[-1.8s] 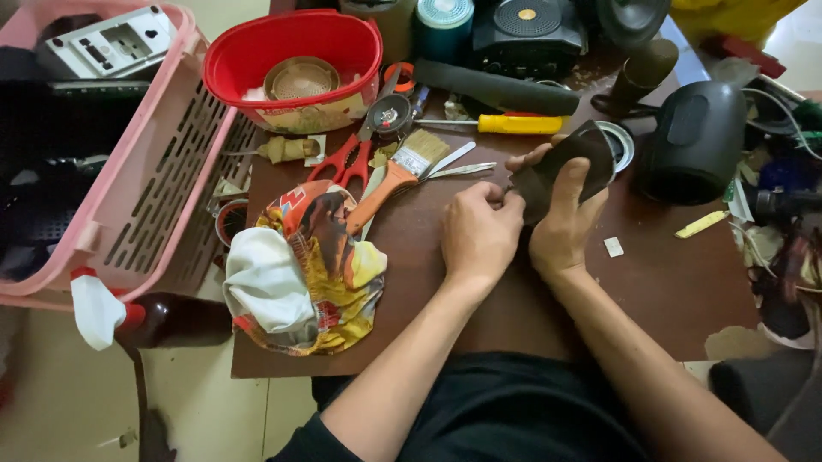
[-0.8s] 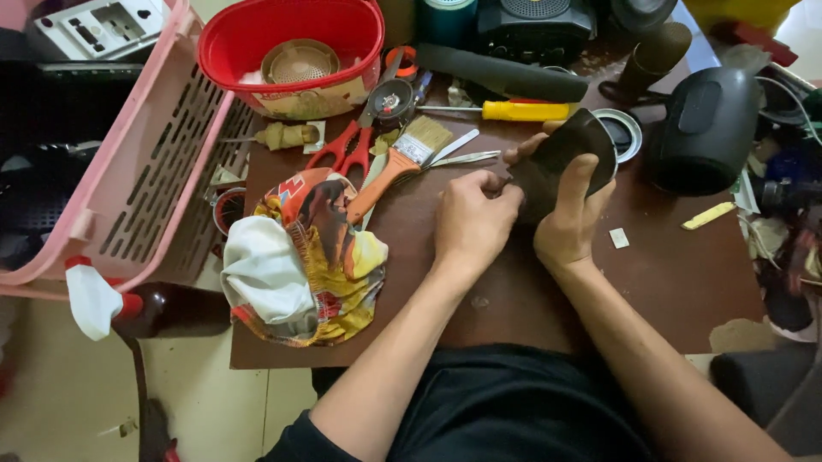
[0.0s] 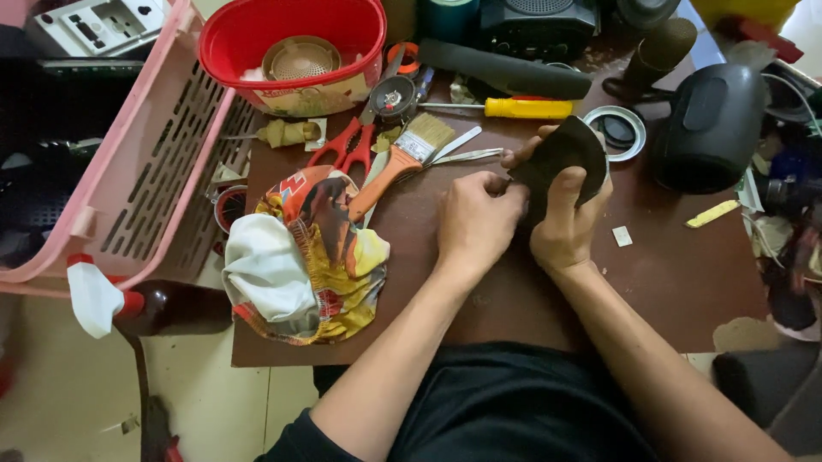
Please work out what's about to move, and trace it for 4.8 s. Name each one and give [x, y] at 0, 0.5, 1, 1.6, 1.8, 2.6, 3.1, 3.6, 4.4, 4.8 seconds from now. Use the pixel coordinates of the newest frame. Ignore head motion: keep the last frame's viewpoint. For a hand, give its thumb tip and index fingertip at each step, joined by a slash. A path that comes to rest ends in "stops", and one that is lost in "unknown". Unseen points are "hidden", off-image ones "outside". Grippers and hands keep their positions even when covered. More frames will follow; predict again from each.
black cylindrical speaker body: [559, 164] [561, 164] [565, 162] [564, 162] [565, 162] [574, 152] [554, 149] stops
double-edged razor blade: [509, 181] hidden hidden hidden hidden [480, 171] [467, 199] [473, 199] [463, 198] [463, 198]
yellow patterned cloth with white lining: [304, 255] [304, 255] [304, 255] [304, 255] [304, 255] [304, 255] [304, 255] [304, 255] [292, 259] [282, 251]
left hand: [516, 187]/[518, 194] [511, 187]/[517, 188] [513, 193]/[519, 195] [513, 186]/[518, 195] [512, 188]/[518, 195] [499, 165]/[496, 170] [462, 188]/[461, 189] [471, 191]/[458, 210] [443, 191]/[430, 186] [393, 199]/[392, 183]
right hand: [582, 174]/[537, 133] [593, 163]/[551, 132] [578, 157]/[535, 124] [593, 160]/[539, 132] [588, 162]/[533, 132] [624, 120]/[544, 130] [560, 132]/[535, 130] stops

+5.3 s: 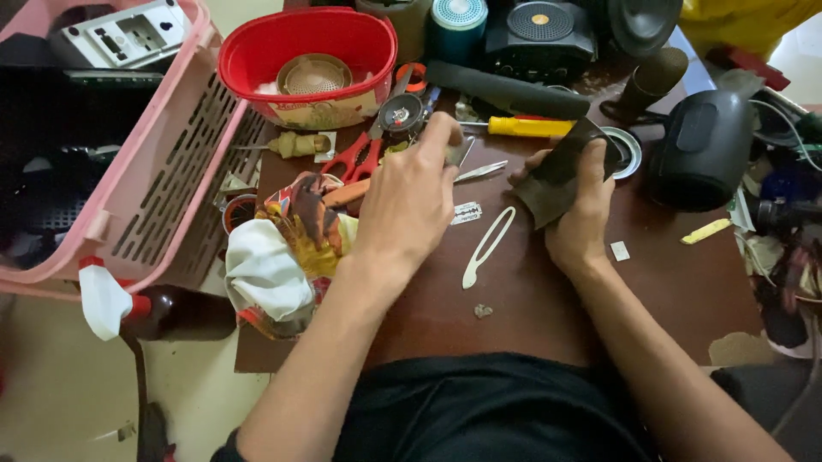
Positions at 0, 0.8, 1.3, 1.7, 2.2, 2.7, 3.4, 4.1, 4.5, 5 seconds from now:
black cylindrical speaker body: [563, 172] [564, 171] [562, 171] [563, 170] [561, 172] [563, 172] [565, 168] [541, 175] stops
steel kitchen knife: hidden [522, 233] [420, 289] [456, 288] [457, 292] [467, 297] [432, 345] [434, 311] [424, 203] [438, 177]
orange-handled paintbrush: [353, 191] [399, 171] stops
left hand: [450, 172]/[463, 144] [468, 182]/[467, 131] [463, 205]/[485, 172] [491, 226]/[520, 210] [495, 232]/[504, 214] [479, 238]/[509, 219] [434, 277]/[459, 233] [452, 245]/[467, 217] [481, 192]/[490, 193] [498, 189]/[496, 209]
right hand: [609, 143]/[541, 148] [600, 145]/[551, 138] [595, 144]/[545, 136] [599, 148]/[547, 138] [596, 144]/[548, 138] [599, 144]/[546, 138] [596, 134]/[556, 139] [547, 152]/[504, 164] [544, 156]/[511, 149] [563, 162]/[529, 155]

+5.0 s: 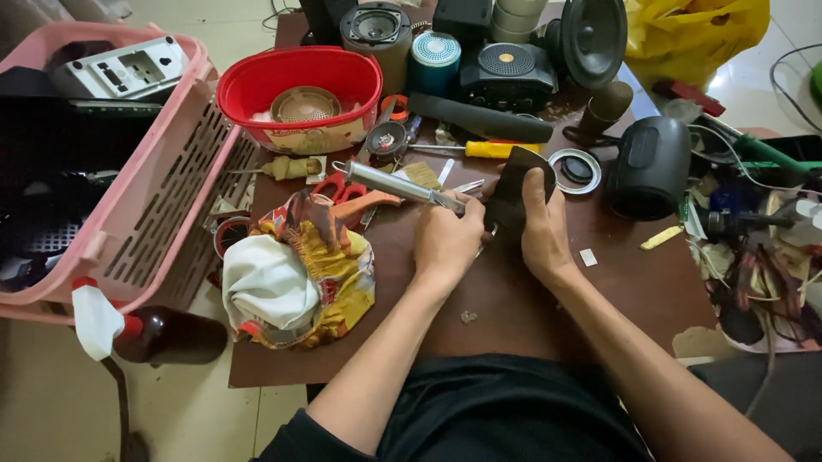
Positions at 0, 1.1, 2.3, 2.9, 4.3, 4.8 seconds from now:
steel kitchen knife: [424, 194] [442, 218] [447, 233] [449, 238] [451, 249] [450, 247]
left hand: [478, 203]/[476, 222] [494, 207]/[491, 215] [491, 215]/[494, 217] [489, 212]/[493, 214] [495, 225]/[500, 211] [497, 221]/[500, 215]
right hand: [532, 176]/[504, 172] [531, 169]/[494, 169] [527, 170]/[494, 168] [532, 170]/[502, 171] [531, 157]/[487, 182] [536, 157]/[490, 176]

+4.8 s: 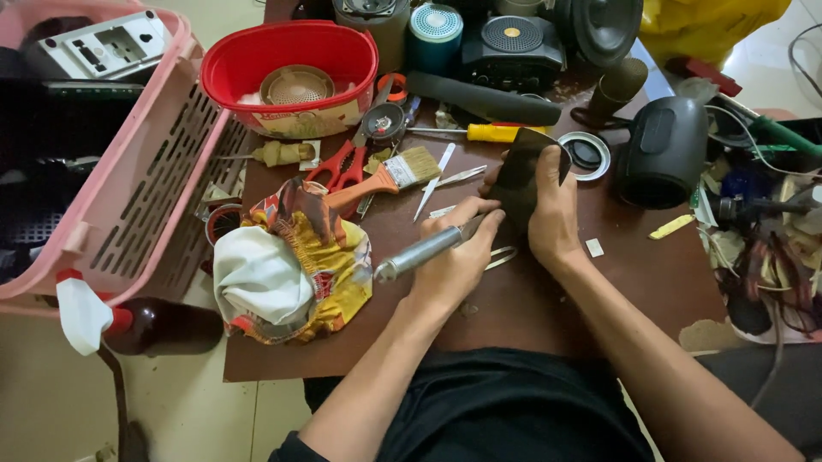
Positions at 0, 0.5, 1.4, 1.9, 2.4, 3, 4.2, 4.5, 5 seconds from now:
steel kitchen knife: [450, 237] [444, 232] [443, 231] [444, 234] [438, 225] [437, 219] [442, 229] [441, 231] [446, 239]
cream plastic loop strip: [497, 258] [497, 258] [492, 233] [483, 257] stops
left hand: [500, 210]/[503, 204] [495, 205]/[497, 203] [479, 207]/[483, 210] [499, 215]/[503, 214] [499, 217]/[500, 218] [497, 215]/[499, 215] [493, 216]/[494, 218] [502, 219]/[505, 219] [497, 221]/[502, 220]
right hand: [543, 142]/[493, 162] [542, 149]/[500, 159] [526, 165]/[492, 155] [528, 152]/[490, 151] [524, 151]/[488, 157] [537, 156]/[499, 159] [528, 158]/[492, 160] [535, 157]/[498, 161] [528, 160]/[492, 163]

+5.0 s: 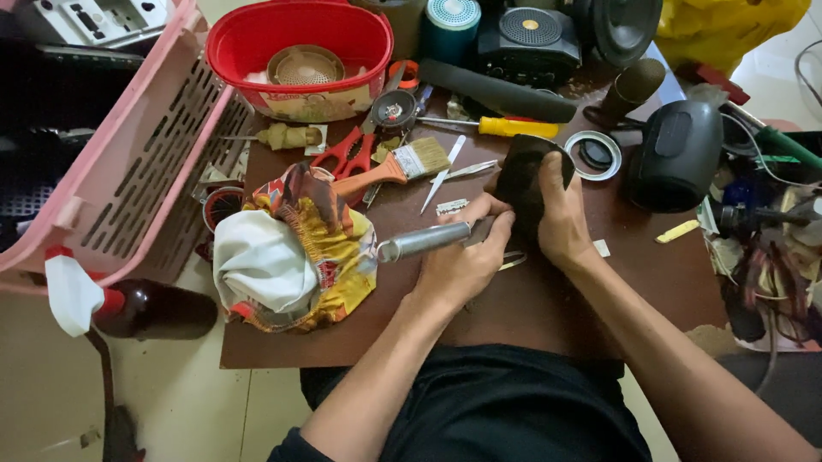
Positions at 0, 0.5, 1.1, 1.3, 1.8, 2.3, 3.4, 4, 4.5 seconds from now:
black cylindrical speaker body: [528, 182] [529, 180] [534, 178] [545, 186] [540, 186] [537, 184] [535, 182] [537, 176] [531, 188]
left hand: [509, 216]/[514, 216] [507, 213]/[511, 213] [505, 214]/[511, 212] [504, 209]/[509, 208] [499, 201]/[503, 200] [506, 211]/[511, 212] [500, 202]/[506, 203] [507, 210]/[513, 208] [502, 203]/[507, 202]
right hand: [548, 155]/[507, 157] [552, 152]/[510, 159] [523, 165]/[523, 164] [540, 197]/[542, 195] [536, 171]/[541, 200] [535, 165]/[542, 195] [532, 168]/[541, 197] [541, 178]/[541, 192] [527, 210]/[542, 228]

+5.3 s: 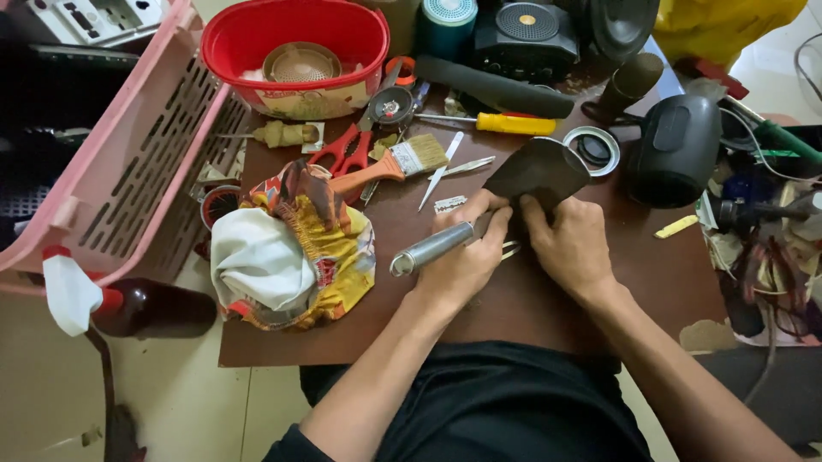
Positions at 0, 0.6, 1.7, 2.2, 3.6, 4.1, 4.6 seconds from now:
black cylindrical speaker body: [536, 176] [535, 175] [535, 172] [534, 168] [531, 164] [533, 163] [536, 155]
steel kitchen knife: [459, 234] [460, 237] [457, 237] [458, 238] [456, 234] [457, 234] [427, 226]
left hand: [504, 208]/[510, 207] [507, 213]/[514, 211] [506, 210]/[512, 210] [510, 211]/[516, 211] [506, 209]/[512, 209] [503, 209]/[510, 207] [488, 196]/[494, 197]

